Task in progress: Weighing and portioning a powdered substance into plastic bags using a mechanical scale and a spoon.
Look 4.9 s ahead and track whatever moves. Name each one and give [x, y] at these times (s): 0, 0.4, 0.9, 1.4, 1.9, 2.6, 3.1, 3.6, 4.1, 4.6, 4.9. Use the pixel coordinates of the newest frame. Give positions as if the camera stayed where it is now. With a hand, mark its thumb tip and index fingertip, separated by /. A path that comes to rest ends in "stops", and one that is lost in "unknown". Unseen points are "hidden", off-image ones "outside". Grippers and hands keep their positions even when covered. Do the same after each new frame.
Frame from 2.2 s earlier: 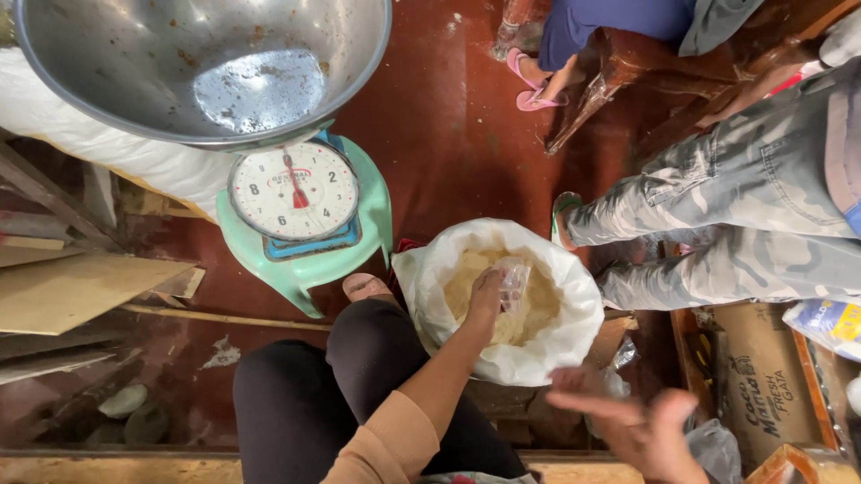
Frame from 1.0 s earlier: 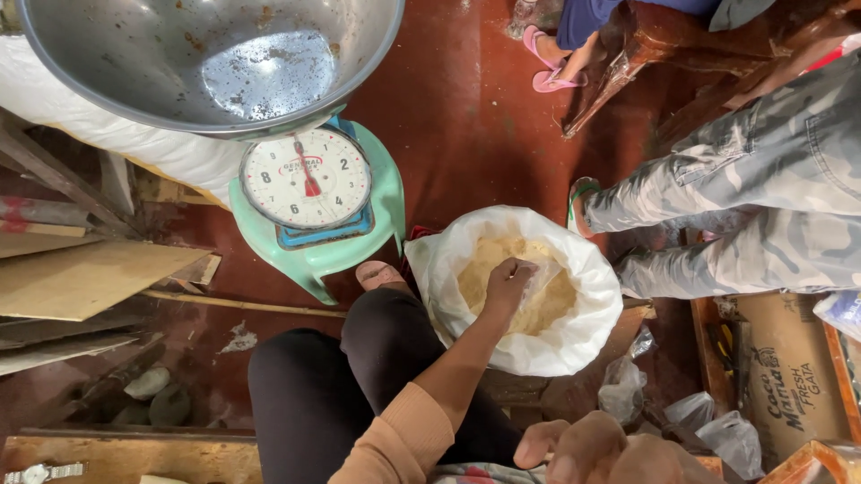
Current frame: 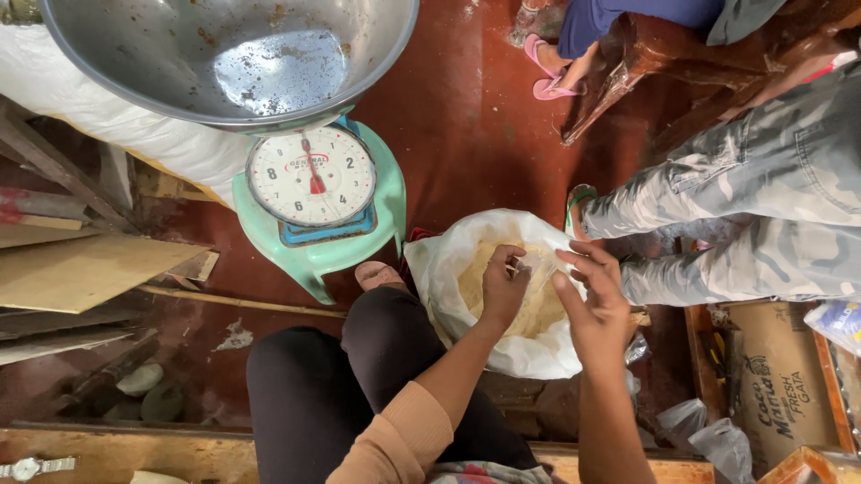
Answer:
small clear plastic bag: [530, 273] [549, 278] [564, 301] [559, 293] [574, 298] [552, 282] [550, 285] [540, 292] [553, 302] [557, 298] [517, 289]
left hand: [527, 271]/[525, 256] [541, 272]/[542, 270] [548, 287]/[560, 290] [528, 269]/[526, 265] [529, 290]/[547, 291] [538, 297]/[557, 271] [526, 291]/[551, 268] [533, 285]/[547, 275] [541, 305]/[551, 288] [538, 303]/[541, 308] [510, 283]/[519, 281]
right hand: [554, 277]/[560, 254] [545, 285]/[542, 296] [562, 314]/[564, 284] [592, 299]/[595, 308] [608, 304]/[621, 296] [553, 286]/[547, 291] [563, 288]/[560, 293] [550, 292]/[548, 301] [569, 287]/[564, 300] [561, 297]/[570, 293] [524, 305]/[527, 299]

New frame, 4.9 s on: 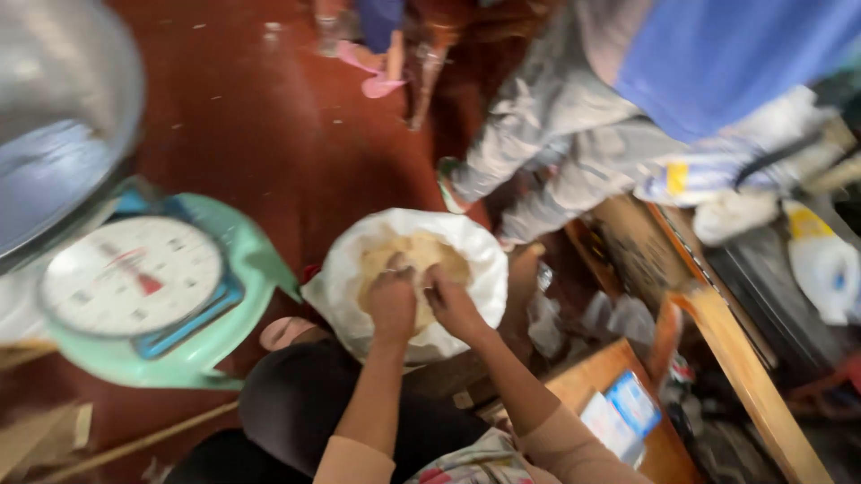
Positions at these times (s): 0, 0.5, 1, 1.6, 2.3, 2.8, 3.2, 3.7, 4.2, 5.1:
small clear plastic bag: [414, 280] [415, 294] [404, 291] [341, 285] [366, 262] [376, 264] [376, 268] [400, 284] [414, 283] [391, 279]
metal spoon: hidden hidden hidden hidden hidden [436, 259] [440, 265] [446, 273] [429, 280] [405, 269]
left hand: [405, 278]/[413, 271] [405, 295]/[408, 281] [393, 293]/[399, 278] [323, 276]/[335, 263] [350, 263]/[358, 249] [357, 260]/[366, 246] [357, 268]/[367, 264] [388, 290]/[393, 291] [399, 294]/[401, 288] [384, 281]/[390, 267]
right hand: [427, 290]/[428, 284] [421, 313]/[421, 317] [421, 299]/[413, 284] [303, 348]/[295, 359] [419, 285]/[431, 277] [458, 251]/[458, 255] [423, 279]/[423, 276] [471, 272]/[469, 271] [459, 276]/[454, 281] [420, 257]/[421, 262]

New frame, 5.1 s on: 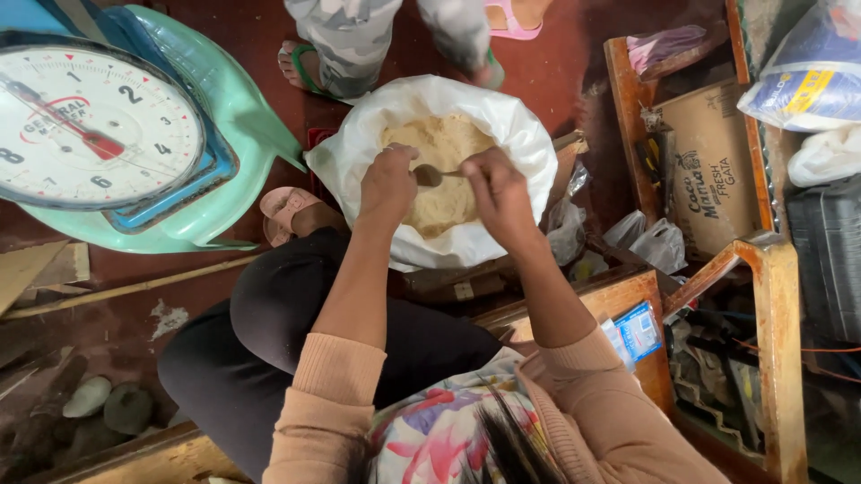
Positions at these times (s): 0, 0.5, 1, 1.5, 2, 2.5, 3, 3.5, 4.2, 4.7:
small clear plastic bag: [414, 172] [418, 161] [412, 166] [429, 166] [413, 168] [399, 160] [402, 163] [405, 160] [392, 164] [389, 165]
metal spoon: [441, 175] [452, 179] [451, 180] [495, 158] [439, 162] [409, 156] [427, 175] [411, 210] [434, 143] [419, 148]
left hand: [405, 173]/[414, 156] [399, 166]/[411, 152] [390, 166]/[403, 150] [409, 175]/[420, 152] [400, 175]/[407, 158] [379, 165]/[382, 155] [382, 164]/[390, 151] [386, 163]/[393, 149] [370, 162]/[368, 166] [375, 163]/[371, 165]
right hand: [463, 163]/[462, 168] [460, 159]/[465, 160] [471, 149]/[461, 165] [560, 130]/[527, 145] [452, 158]/[450, 158] [411, 158]/[408, 149] [437, 190]/[429, 186] [425, 214]/[415, 213] [452, 132]/[445, 125] [446, 145]/[434, 144]

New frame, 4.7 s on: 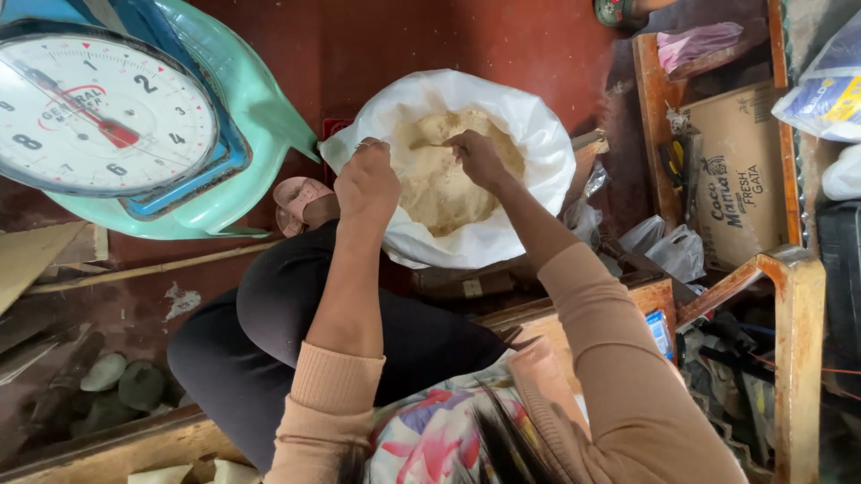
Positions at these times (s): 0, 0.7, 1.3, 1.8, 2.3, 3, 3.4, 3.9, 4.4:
small clear plastic bag: [397, 163] [386, 156] [384, 148] [410, 153] [428, 159] [433, 176] [433, 175] [433, 182] [439, 188]
metal spoon: [429, 145] [422, 149] [425, 163] [416, 211] [455, 217] [454, 188] [484, 154] [462, 170] [504, 177]
left hand: [382, 160]/[378, 162] [368, 159]/[368, 159] [366, 156]/[374, 142] [395, 161]/[402, 140] [409, 170]/[420, 146] [414, 184]/[428, 165] [407, 187]/[435, 155] [412, 194]/[425, 173] [419, 196]/[439, 177]
right hand: [457, 143]/[445, 142] [445, 153]/[435, 153] [451, 166]/[443, 168] [425, 211]/[415, 215] [470, 208]/[455, 217] [464, 202]/[454, 192] [505, 136]/[495, 141] [481, 146]/[469, 159] [585, 154]/[553, 165]

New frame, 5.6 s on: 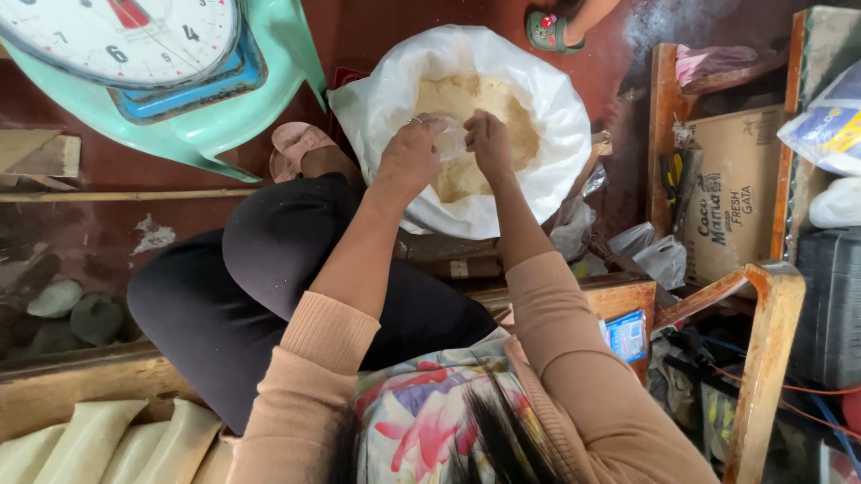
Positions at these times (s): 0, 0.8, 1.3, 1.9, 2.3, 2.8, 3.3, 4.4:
small clear plastic bag: [448, 138] [474, 143] [443, 135] [454, 141] [463, 151] [445, 138] [432, 127] [449, 138]
metal spoon: [464, 140] [530, 141] [522, 133] [476, 143] [524, 137] [489, 126] [455, 123] [461, 138]
left hand: [429, 147]/[446, 127] [455, 148]/[470, 126] [426, 146]/[445, 115] [428, 147]/[450, 121] [437, 153]/[461, 132] [422, 150]/[445, 123] [413, 138]/[428, 113] [436, 155]/[455, 121]
right hand: [479, 111]/[467, 128] [630, 125]/[584, 132] [594, 111]/[553, 127] [498, 115]/[481, 132] [601, 111]/[567, 125] [539, 112]/[512, 121] [465, 96]/[455, 112] [490, 107]/[476, 124]

